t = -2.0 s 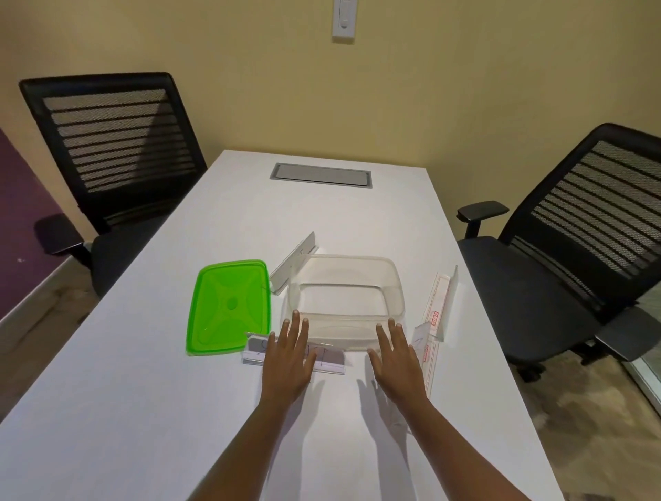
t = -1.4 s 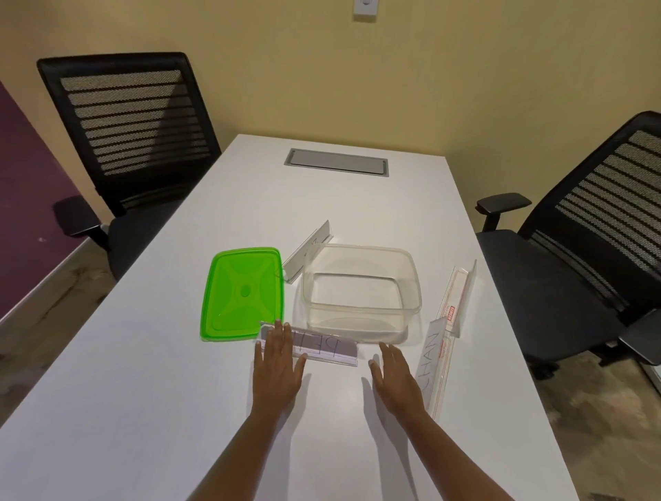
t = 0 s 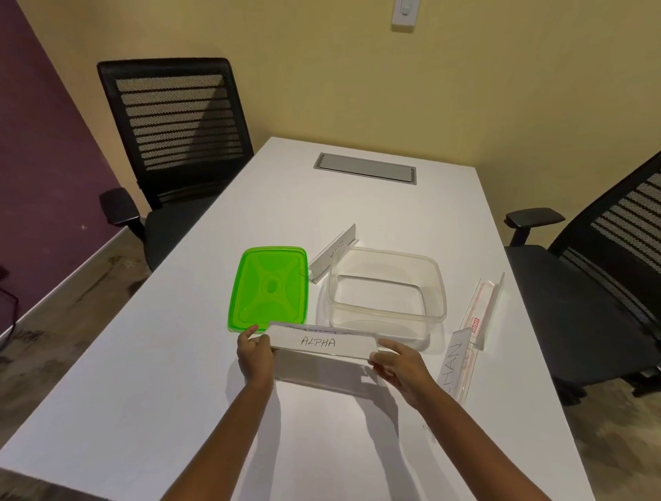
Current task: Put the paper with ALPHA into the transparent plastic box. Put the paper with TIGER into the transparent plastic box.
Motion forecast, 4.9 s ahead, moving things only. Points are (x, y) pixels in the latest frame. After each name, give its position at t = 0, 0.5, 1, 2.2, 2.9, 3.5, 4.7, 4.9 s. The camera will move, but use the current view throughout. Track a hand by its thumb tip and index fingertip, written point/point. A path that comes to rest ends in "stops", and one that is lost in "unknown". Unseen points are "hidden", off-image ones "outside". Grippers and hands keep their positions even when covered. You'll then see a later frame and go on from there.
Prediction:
ALPHA paper name card: (320, 342) (342, 329) (380, 293) (384, 279) (382, 286) stops
TIGER paper name card: (452, 378) (452, 378) (452, 378) (452, 378) (452, 378) (446, 386) (440, 357) (446, 341)
left hand: (264, 341)/(259, 327) (280, 326)/(282, 316) (315, 280)/(319, 274) (362, 277)/(348, 276) (369, 282)/(347, 272) (436, 367)/(435, 332) (425, 386)/(441, 374) (425, 383)/(445, 363)
right hand: (370, 359)/(373, 342) (396, 348)/(397, 332) (436, 306)/(437, 289) (413, 283)/(423, 281) (408, 286)/(421, 282) (471, 335)/(474, 328) (467, 363)/(491, 362) (459, 355)/(446, 355)

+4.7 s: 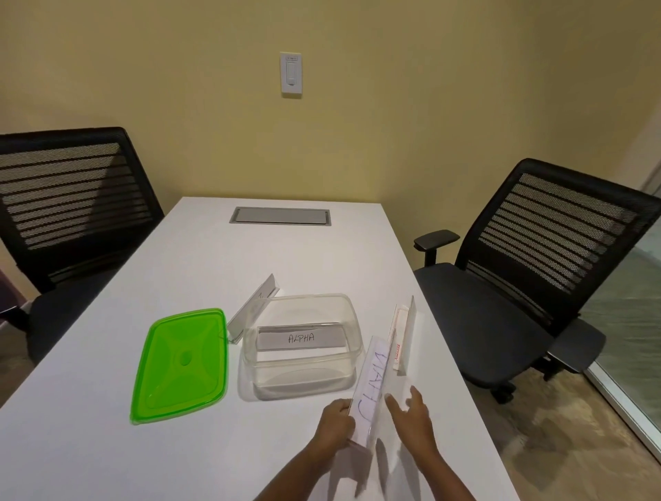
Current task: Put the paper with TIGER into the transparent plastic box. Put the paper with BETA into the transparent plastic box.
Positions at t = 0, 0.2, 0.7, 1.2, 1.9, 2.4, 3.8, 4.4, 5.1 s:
TIGER paper name card: (369, 393) (371, 375) (369, 373) (352, 380) (322, 347) (308, 330) (305, 338) (305, 335) (297, 336)
left hand: (350, 431)/(366, 411) (349, 427)/(365, 400) (341, 408)/(349, 397) (302, 342)/(310, 347) (266, 342)/(273, 343) (250, 327)/(255, 323) (275, 330)/(265, 332) (283, 330)/(261, 325) (376, 356)/(385, 334)
right hand: (386, 395)/(410, 386) (376, 389)/(368, 391) (353, 392)/(370, 376) (350, 414)/(363, 370) (378, 344)/(391, 337) (354, 319)/(356, 314) (327, 327)/(333, 322) (329, 325)/(331, 314) (398, 347)/(393, 342)

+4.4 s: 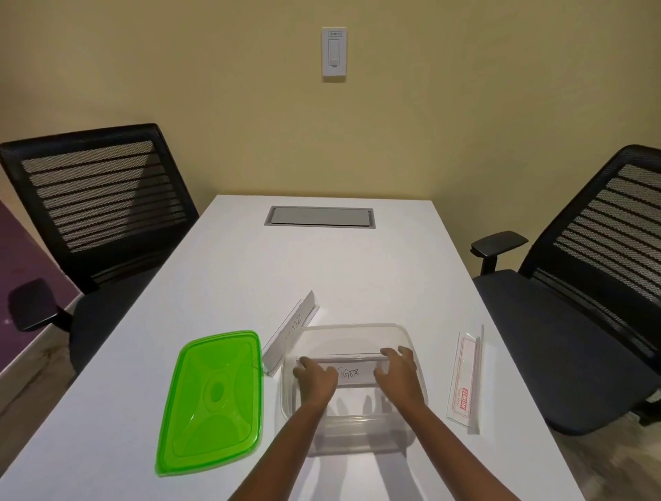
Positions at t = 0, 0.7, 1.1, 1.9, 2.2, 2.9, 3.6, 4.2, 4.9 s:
BETA paper name card: (469, 378) (469, 378) (474, 381) (486, 384) (486, 370) (416, 362) (372, 389) (355, 419) (390, 374)
left hand: (326, 371)/(300, 359) (449, 423)/(459, 391) (461, 434)/(459, 411) (468, 409)/(465, 395) (476, 384)/(488, 390) (409, 354)/(416, 354) (358, 366)/(364, 367) (332, 361)/(367, 376) (394, 418)/(390, 398)
right hand: (381, 367)/(383, 349) (475, 407)/(465, 397) (471, 414)/(481, 412) (506, 413)/(499, 407) (507, 410)/(500, 396) (479, 405)/(463, 372) (439, 396)/(431, 393) (381, 419)/(379, 426) (381, 395)/(386, 396)

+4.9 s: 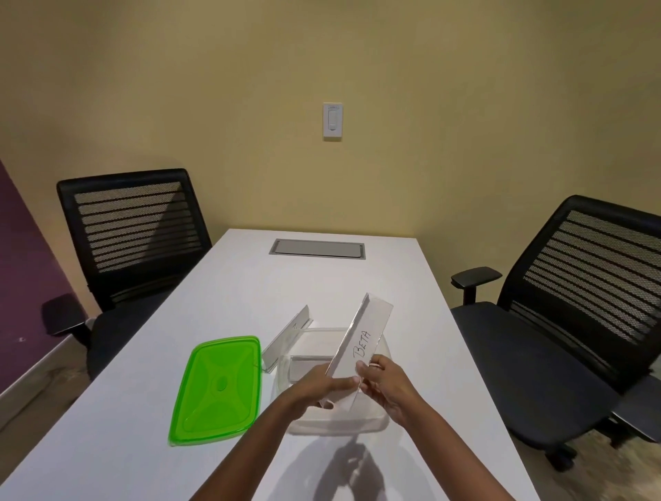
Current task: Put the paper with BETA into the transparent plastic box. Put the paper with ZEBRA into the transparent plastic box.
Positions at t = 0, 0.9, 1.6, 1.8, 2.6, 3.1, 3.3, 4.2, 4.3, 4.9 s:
BETA paper name card: (360, 347) (337, 363) (337, 392) (337, 397) (337, 397) (332, 392) stops
ZEBRA paper name card: (286, 338) (286, 338) (286, 338) (286, 338) (286, 338) (286, 338) (286, 338) (291, 336) (293, 333) (311, 299)
left hand: (362, 379)/(362, 371) (305, 369)/(310, 348) (304, 397)/(308, 383) (303, 395)/(309, 385) (318, 392)/(310, 382) (291, 345)/(293, 350) (270, 353)/(269, 342) (263, 353)/(273, 348) (265, 351)/(275, 346) (274, 308)/(282, 302)
right hand: (354, 364)/(357, 363) (382, 356)/(378, 335) (383, 368)/(376, 366) (382, 373)/(374, 370) (380, 373)/(372, 374) (335, 352)/(339, 358) (318, 344)/(318, 340) (307, 343)/(311, 324) (307, 343)/(311, 324) (328, 324)/(332, 303)

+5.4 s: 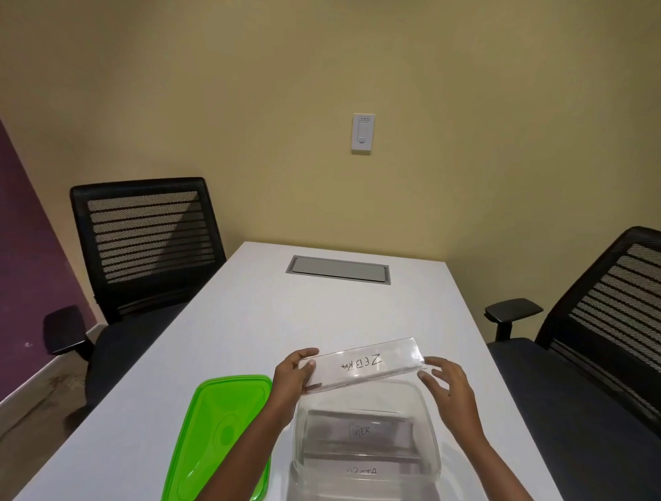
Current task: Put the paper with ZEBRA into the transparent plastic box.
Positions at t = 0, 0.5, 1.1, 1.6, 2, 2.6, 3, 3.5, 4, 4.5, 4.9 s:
ZEBRA paper name card: (362, 365) (375, 382) (378, 398) (404, 399) (408, 388) (382, 395) (381, 421) (367, 437) (363, 458) (361, 467) (362, 469)
left hand: (312, 364)/(319, 354) (313, 350)/(312, 350) (321, 391)/(320, 377) (352, 402)/(356, 388) (407, 427)/(415, 406) (369, 391)/(366, 355) (354, 411)/(346, 376) (340, 436)/(321, 426) (340, 454)/(323, 442) (341, 464)/(324, 447) (335, 467)/(328, 439)
right hand: (421, 375)/(421, 362) (430, 383)/(427, 386) (442, 401)/(443, 393) (422, 382)/(451, 386) (384, 392)/(385, 390) (397, 429)/(386, 412) (399, 431)/(375, 401) (389, 439)/(366, 410) (384, 461)/(365, 431) (384, 470)/(366, 442) (380, 472)/(366, 444)

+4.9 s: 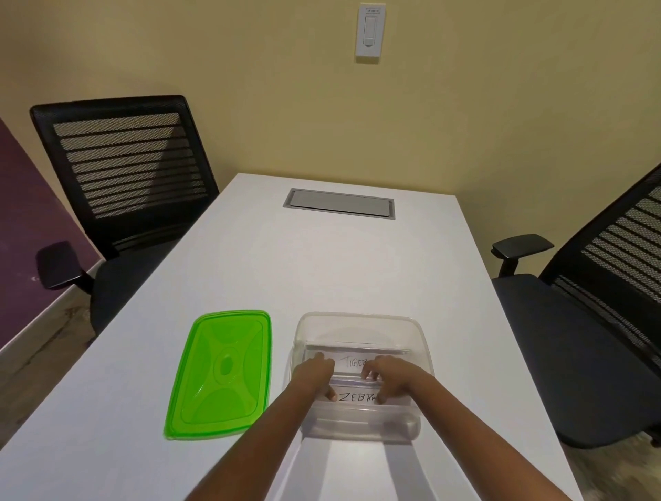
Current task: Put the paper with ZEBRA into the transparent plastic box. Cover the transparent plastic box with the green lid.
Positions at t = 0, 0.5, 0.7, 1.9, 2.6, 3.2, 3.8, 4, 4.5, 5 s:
green plastic lid: (224, 370) (224, 370) (224, 370) (224, 370) (225, 370) (219, 356) (263, 314) (278, 304) (349, 295) (360, 333)
left hand: (333, 395)/(326, 370) (322, 372)/(326, 373) (318, 370)/(323, 373) (221, 411)/(207, 375) (186, 424)/(174, 425) (165, 426)/(163, 423) (265, 374)/(265, 335) (267, 354)/(284, 313) (279, 297)/(294, 289) (286, 341)/(291, 333)
right hand: (377, 400)/(364, 374) (373, 395)/(367, 377) (370, 394)/(365, 377) (256, 407)/(255, 383) (255, 425)/(261, 421) (238, 385)/(234, 393) (283, 326)/(292, 335) (298, 317)/(303, 320) (402, 316)/(418, 300) (438, 360)/(433, 352)

